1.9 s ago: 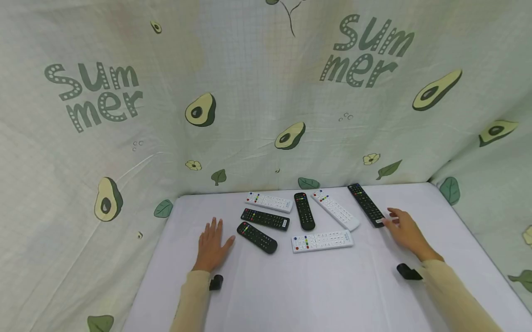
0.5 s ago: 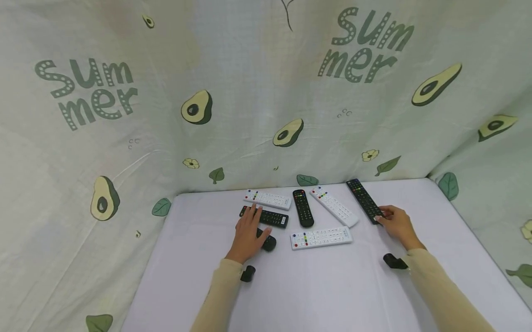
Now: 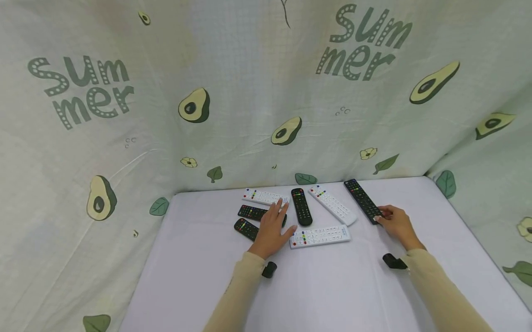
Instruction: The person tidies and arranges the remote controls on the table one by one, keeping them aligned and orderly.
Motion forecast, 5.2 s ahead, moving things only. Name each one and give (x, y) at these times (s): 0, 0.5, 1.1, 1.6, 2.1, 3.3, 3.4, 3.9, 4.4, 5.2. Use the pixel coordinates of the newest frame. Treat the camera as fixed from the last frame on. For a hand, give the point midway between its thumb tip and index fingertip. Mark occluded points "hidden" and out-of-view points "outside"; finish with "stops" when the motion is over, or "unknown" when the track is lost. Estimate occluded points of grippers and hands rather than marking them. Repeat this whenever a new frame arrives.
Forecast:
long black remote control with white label: (363, 201) (364, 204) (367, 208) (370, 213) (373, 218) (385, 234) (385, 234) (389, 240) (390, 242) (384, 246)
left hand: (293, 217) (314, 216) (343, 216) (351, 216) (360, 217) (378, 226) (379, 226) (379, 228) (378, 223) (364, 221)
right hand: (384, 215) (385, 218) (388, 222) (392, 228) (396, 233) (410, 252) (410, 254) (413, 258) (415, 262) (407, 265)

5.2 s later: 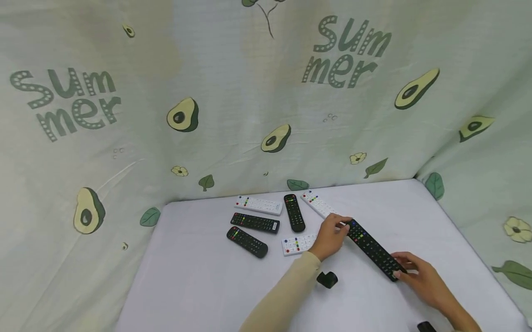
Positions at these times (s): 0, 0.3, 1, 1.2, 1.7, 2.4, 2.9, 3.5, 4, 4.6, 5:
long black remote control with white label: (374, 250) (358, 251) (309, 262) (298, 263) (273, 270) (239, 282) (227, 284) (220, 280) (217, 276) stops
left hand: (354, 225) (336, 226) (288, 232) (277, 235) (253, 242) (226, 249) (219, 249) (216, 247) (216, 245) (219, 243) (248, 243)
right hand: (398, 268) (382, 269) (332, 275) (321, 277) (295, 282) (255, 298) (238, 299) (225, 295) (220, 291) (245, 289) (291, 271)

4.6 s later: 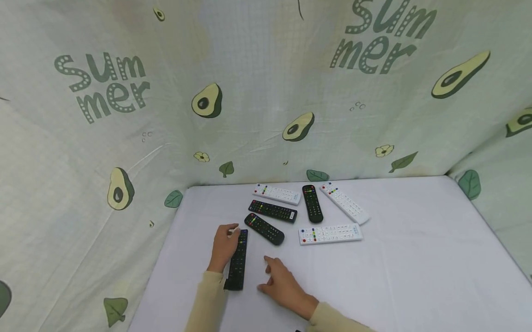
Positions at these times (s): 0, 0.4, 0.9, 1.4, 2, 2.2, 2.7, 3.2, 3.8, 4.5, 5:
white remote control: (330, 234) (330, 234) (330, 234) (330, 234) (329, 236) (329, 238) (327, 245) (311, 254) (289, 266) (270, 275) (265, 270)
left hand: (238, 229) (266, 231) (307, 242) (312, 243) (311, 243) (309, 241) (296, 237) (279, 237) (267, 239) stops
right hand: (262, 276) (309, 262) (367, 242) (373, 237) (363, 236) (364, 239) (361, 246) (340, 266) (307, 287) (279, 296) (270, 287)

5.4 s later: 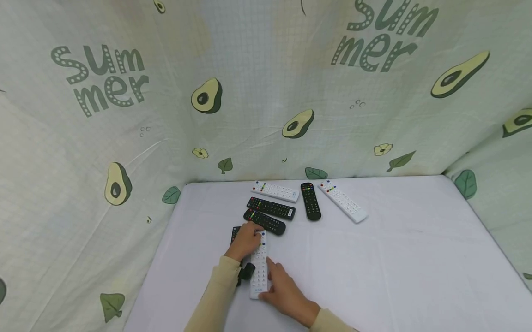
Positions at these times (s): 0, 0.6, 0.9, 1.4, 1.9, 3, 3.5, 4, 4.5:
rounded black remote control: (265, 221) (265, 221) (265, 221) (265, 221) (265, 221) (272, 220) (284, 229) (301, 242) (306, 254)
left hand: (262, 234) (261, 233) (259, 230) (243, 215) (243, 213) (250, 211) (261, 214) (279, 224) (287, 230)
right hand: (263, 281) (259, 278) (260, 277) (284, 248) (288, 232) (288, 231) (303, 243) (319, 259) (319, 274)

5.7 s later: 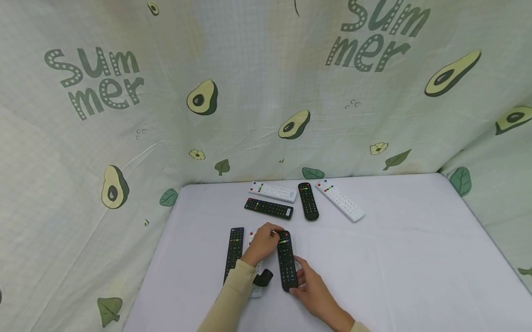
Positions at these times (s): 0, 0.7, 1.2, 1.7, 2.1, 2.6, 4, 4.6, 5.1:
black remote control with white label: (269, 208) (269, 208) (269, 208) (269, 208) (269, 208) (270, 208) (282, 216) (301, 227) (311, 233)
left hand: (282, 234) (284, 237) (284, 238) (280, 231) (258, 210) (246, 203) (256, 208) (274, 216) (284, 217)
right hand: (293, 277) (291, 277) (289, 276) (295, 259) (299, 233) (293, 216) (307, 224) (328, 240) (337, 253)

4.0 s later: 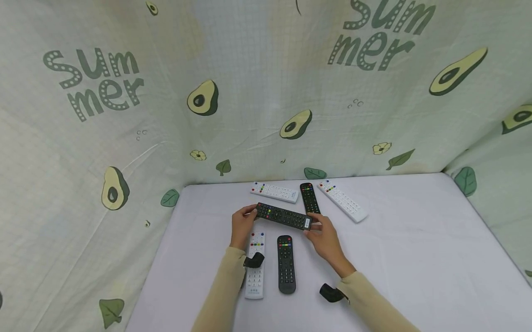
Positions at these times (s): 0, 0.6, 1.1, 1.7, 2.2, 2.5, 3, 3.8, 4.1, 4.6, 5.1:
black remote control with white label: (283, 217) (303, 228) (313, 234) (321, 241) (325, 244) (325, 250) (324, 260) (318, 266) stops
left hand: (257, 209) (275, 217) (286, 218) (295, 222) (299, 223) (301, 223) (309, 226) (313, 233) (313, 234) stops
right hand: (309, 225) (330, 242) (339, 254) (346, 262) (348, 268) (346, 274) (337, 286) (327, 290) stops

